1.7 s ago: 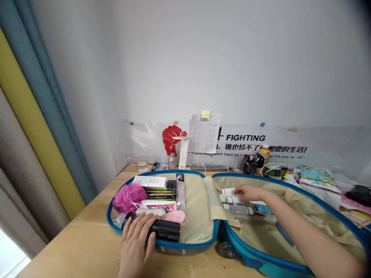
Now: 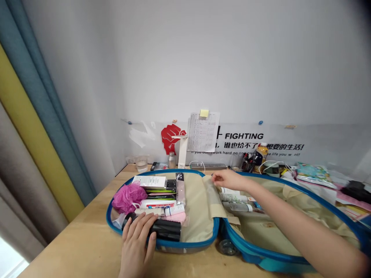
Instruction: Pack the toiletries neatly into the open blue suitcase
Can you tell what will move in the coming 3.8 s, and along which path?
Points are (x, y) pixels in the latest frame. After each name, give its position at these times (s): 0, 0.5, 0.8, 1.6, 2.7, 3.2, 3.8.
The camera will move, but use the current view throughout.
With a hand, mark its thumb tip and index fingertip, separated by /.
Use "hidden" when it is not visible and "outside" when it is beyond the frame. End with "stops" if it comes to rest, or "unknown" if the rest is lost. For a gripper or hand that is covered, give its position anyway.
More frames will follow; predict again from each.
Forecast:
small clear bottle with white cap: (241, 207) (234, 205) (209, 185) (154, 195) stops
white squeeze tube: (230, 191) (230, 191) (230, 191) (230, 191) (230, 191) (229, 190) (196, 186)
right hand: (211, 186)/(212, 184) (242, 209)/(238, 203) (212, 189)/(208, 185) (155, 200)/(157, 194) (237, 196)/(236, 192) (230, 191)/(229, 186) (202, 185)/(201, 186)

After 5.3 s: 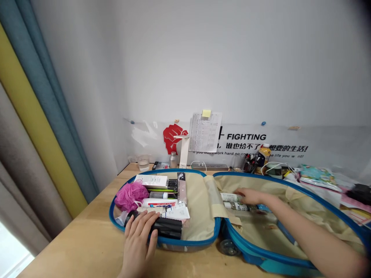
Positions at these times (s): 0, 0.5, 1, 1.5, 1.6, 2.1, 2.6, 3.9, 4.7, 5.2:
white cylindrical bottle: (231, 198) (232, 195) (181, 191) (156, 204) stops
clear bottle with green label: (238, 206) (238, 206) (238, 206) (238, 206) (238, 206) (238, 206) (237, 205) (170, 192) (158, 195) (157, 195)
right hand: (235, 199)/(234, 196) (236, 195)/(239, 194) (189, 196)/(184, 186) (165, 211)/(157, 199) (167, 211)/(158, 199) (180, 188)/(172, 178) (239, 206)/(236, 201) (180, 196)/(173, 184) (166, 198)/(162, 189) (165, 197)/(165, 191)

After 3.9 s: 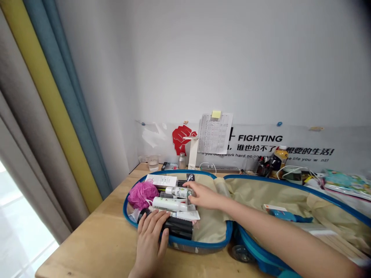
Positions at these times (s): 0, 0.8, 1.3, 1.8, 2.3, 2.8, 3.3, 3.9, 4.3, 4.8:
clear bottle with green label: (180, 192) (168, 195) stops
right hand: (190, 198)/(183, 185) (176, 199)/(172, 190) (175, 197)/(175, 192) (228, 187)/(226, 187) (257, 213)/(257, 209) (255, 209)/(253, 211) (192, 194)/(194, 191) (186, 194)/(187, 191) (186, 190)/(188, 188) (250, 217)/(259, 220)

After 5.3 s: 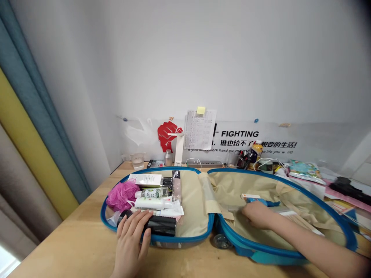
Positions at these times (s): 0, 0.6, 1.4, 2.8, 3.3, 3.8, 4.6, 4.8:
small brown vial: (248, 219) (181, 184) (176, 192) hidden hidden hidden hidden hidden
small amber vial: hidden hidden hidden (243, 204) (195, 187) (180, 188) (180, 189) (179, 196)
right hand: (238, 215)/(246, 217) (178, 186)/(180, 185) (175, 195)/(176, 191) (243, 211)/(246, 209) (194, 183)/(192, 180) (181, 189)/(180, 183) (175, 184)/(177, 185) (173, 192)/(175, 192)

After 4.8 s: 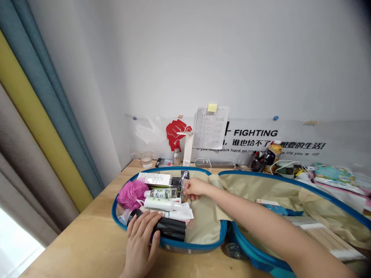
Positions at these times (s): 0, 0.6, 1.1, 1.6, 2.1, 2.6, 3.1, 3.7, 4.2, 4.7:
blue bottle: (281, 210) (281, 210) (281, 210) (279, 211) (275, 210) (257, 183) (174, 200) (166, 205) (166, 210) (166, 209)
right hand: (182, 194)/(184, 193) (182, 188)/(185, 185) (255, 190)/(256, 189) (267, 196)/(269, 193) (272, 208)/(272, 206) (252, 184)/(255, 186) (179, 206)/(175, 195) (173, 210)/(168, 197) (163, 206)/(150, 204) (170, 209)/(163, 198)

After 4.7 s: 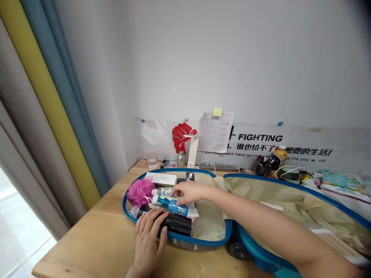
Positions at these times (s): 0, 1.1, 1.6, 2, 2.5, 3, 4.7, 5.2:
slim cream cosmetic box: (272, 206) (272, 206) (272, 206) (268, 206) (234, 179) (190, 179) (187, 183) (187, 183)
left hand: (162, 225)/(167, 213) (168, 220)/(169, 203) (169, 218)/(170, 206) (167, 218)/(169, 205) (165, 220)/(169, 206) stops
right hand: (177, 207)/(170, 197) (210, 182)/(205, 180) (261, 189)/(262, 190) (262, 196)/(266, 198) (237, 183)/(231, 179) (188, 180)/(186, 175) (226, 178)/(222, 174) unknown

